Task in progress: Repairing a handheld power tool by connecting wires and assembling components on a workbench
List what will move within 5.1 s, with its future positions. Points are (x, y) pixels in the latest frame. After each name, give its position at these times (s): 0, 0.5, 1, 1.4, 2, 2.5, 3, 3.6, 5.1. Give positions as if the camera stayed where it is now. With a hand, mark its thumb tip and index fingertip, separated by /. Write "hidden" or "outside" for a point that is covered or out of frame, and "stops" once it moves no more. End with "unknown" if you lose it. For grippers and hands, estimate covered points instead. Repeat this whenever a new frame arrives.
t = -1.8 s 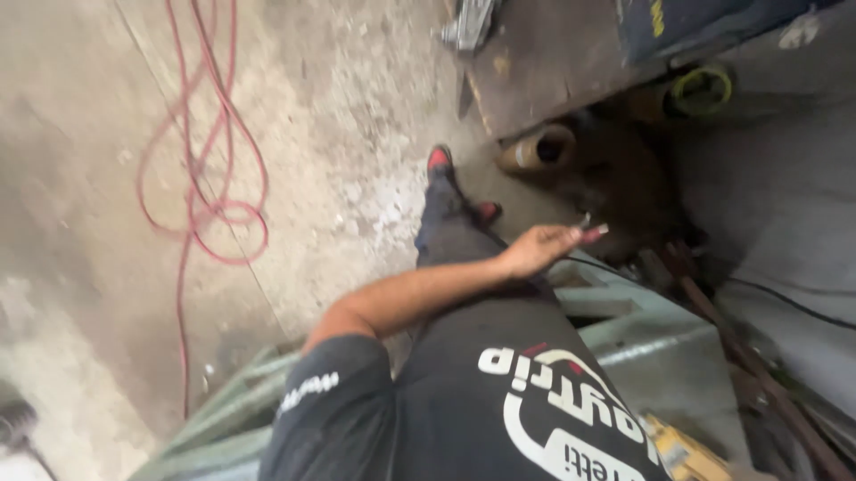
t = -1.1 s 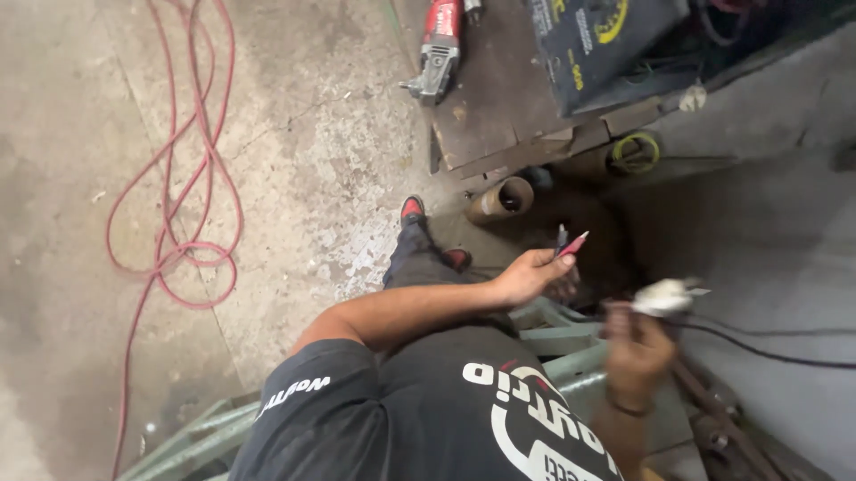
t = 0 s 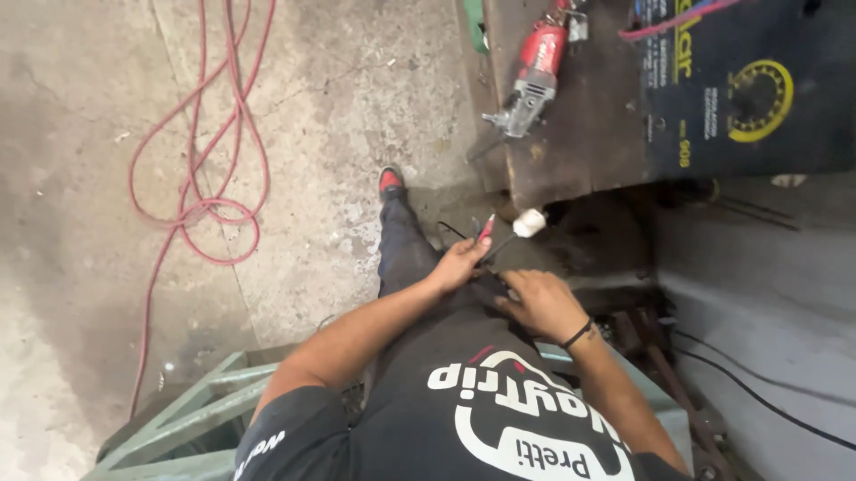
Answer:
red angle grinder: (538, 69) (538, 69) (538, 69) (538, 69) (538, 69) (538, 69) (518, 79) (499, 104) (526, 32)
black test lead with white plug and probes: (487, 249) (314, 117) outside outside outside outside outside outside outside
left hand: (493, 240)/(492, 255) (345, 139)/(347, 157) (310, 60)/(323, 83) outside unknown
right hand: (499, 304)/(505, 282) (380, 231)/(390, 216) (361, 156)/(380, 150) (414, 40)/(427, 24) outside outside (521, 54)/(549, 72) (497, 77)/(541, 88) outside/(560, 23)

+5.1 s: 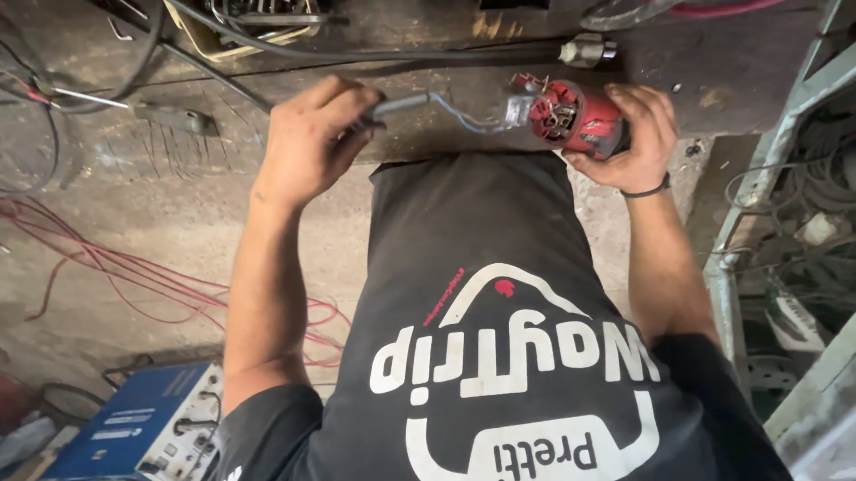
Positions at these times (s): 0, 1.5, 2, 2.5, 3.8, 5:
red angle grinder: (586, 120) (562, 131) (562, 127) (576, 117) (572, 109) (561, 99)
left hand: (381, 124)/(376, 95) (498, 153)/(471, 128) (488, 127)/(462, 123) (494, 99)/(480, 96) (481, 122)/(485, 75) (501, 88)/(480, 69)
right hand: (564, 156)/(614, 95) (558, 166)/(598, 115) (568, 165)/(596, 106) (576, 155)/(609, 94) (574, 150)/(595, 83) (582, 134)/(581, 71)

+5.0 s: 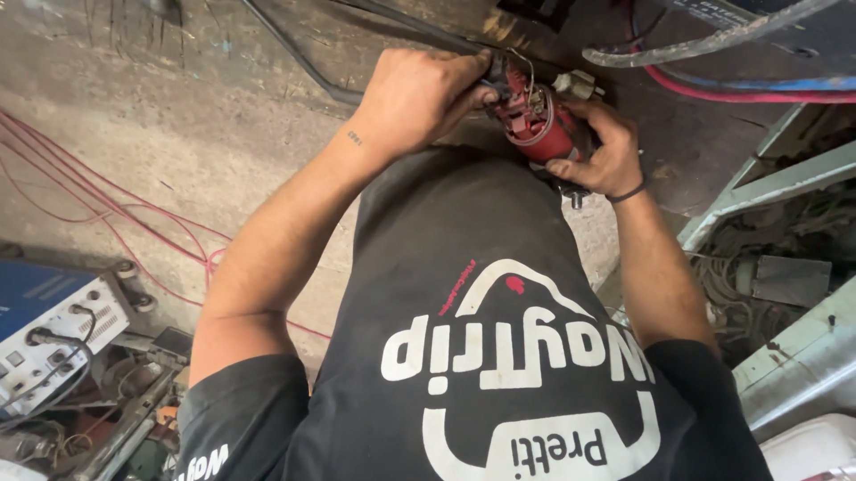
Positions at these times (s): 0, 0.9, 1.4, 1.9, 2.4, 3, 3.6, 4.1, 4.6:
red angle grinder: (542, 127) (540, 121) (535, 148) (535, 144) (529, 139) (526, 138) (531, 127) (530, 159) (528, 165)
left hand: (492, 93)/(479, 68) (477, 97)/(472, 86) (477, 123)/(474, 88) (478, 147)/(471, 131) (478, 146)/(479, 132) (487, 110)/(494, 105) (474, 119)/(476, 112) (463, 187)/(468, 140) (454, 208)/(485, 154)
right hand: (549, 166)/(566, 108) (520, 154)/(556, 95) (511, 177)/(560, 125) (507, 166)/(561, 119) (500, 167)/(553, 117) (498, 166)/(545, 115) (505, 160)/(551, 104) (527, 178)/(551, 152) (540, 178)/(549, 166)

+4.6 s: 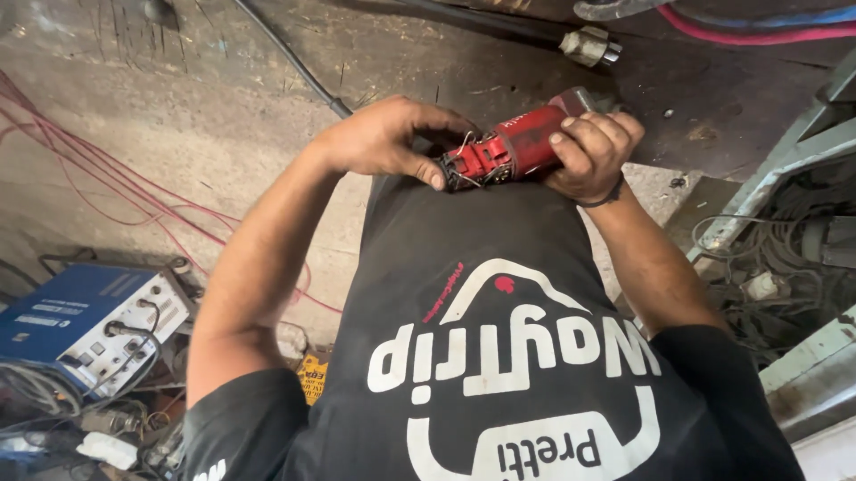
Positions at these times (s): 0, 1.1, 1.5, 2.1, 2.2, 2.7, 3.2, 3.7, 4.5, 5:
red angle grinder: (530, 142) (566, 128) (579, 114) (575, 92) (562, 102) (532, 90) (508, 117) (494, 105) (490, 99) (482, 94)
left hand: (449, 195)/(480, 134) (502, 173)/(535, 109) (501, 157)/(543, 101) (501, 109)/(514, 83) (486, 127)/(499, 98) (422, 139)/(416, 68) (406, 130)/(403, 77) (398, 102)/(395, 59) (415, 93)/(412, 91) (413, 90)/(407, 88)
right hand: (546, 155)/(555, 140) (575, 112)/(601, 118) (562, 140)/(607, 105) (538, 132)/(601, 68) (540, 141)/(586, 72) (529, 130)/(537, 52) (516, 156)/(514, 88) (498, 129)/(505, 67) (477, 122)/(485, 61) (471, 122)/(479, 60)

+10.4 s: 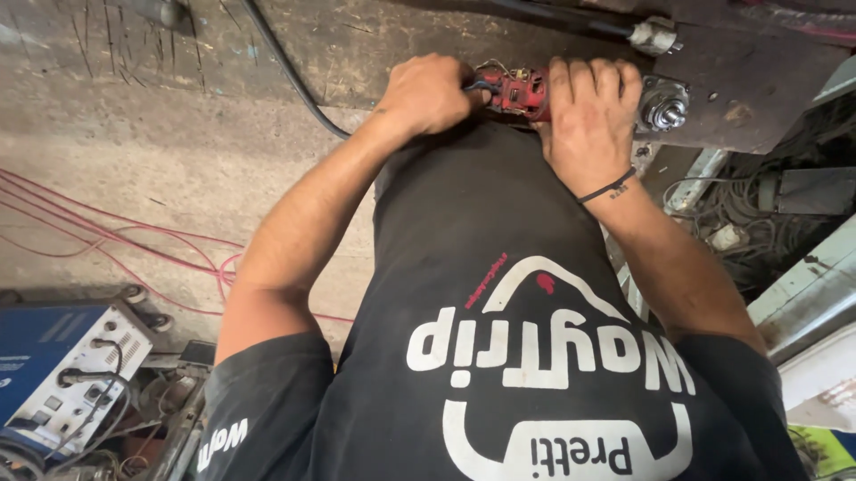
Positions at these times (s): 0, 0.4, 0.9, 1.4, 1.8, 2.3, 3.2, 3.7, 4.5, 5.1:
red angle grinder: (562, 96) (560, 97) (561, 98) (560, 86) (565, 78) (550, 89) (568, 97) stops
screwdriver with dark gray handle: (155, 9) (155, 9) (155, 9) (155, 9) (155, 9) (155, 9) (155, 9) outside outside outside
left hand: (490, 96)/(460, 94) (488, 94)/(458, 95) (488, 94)/(468, 89) (484, 78)/(468, 72) (485, 100)/(470, 86) (385, 164)/(369, 134) (118, 136)/(69, 79) outside unknown
right hand: (540, 125)/(559, 60) (540, 123)/(557, 60) (538, 127)/(558, 59) (550, 127)/(559, 64) (552, 123)/(564, 58) (500, 143)/(506, 75) (208, 114)/(181, 47) (167, 22)/outside (79, 28)/(127, 28) outside

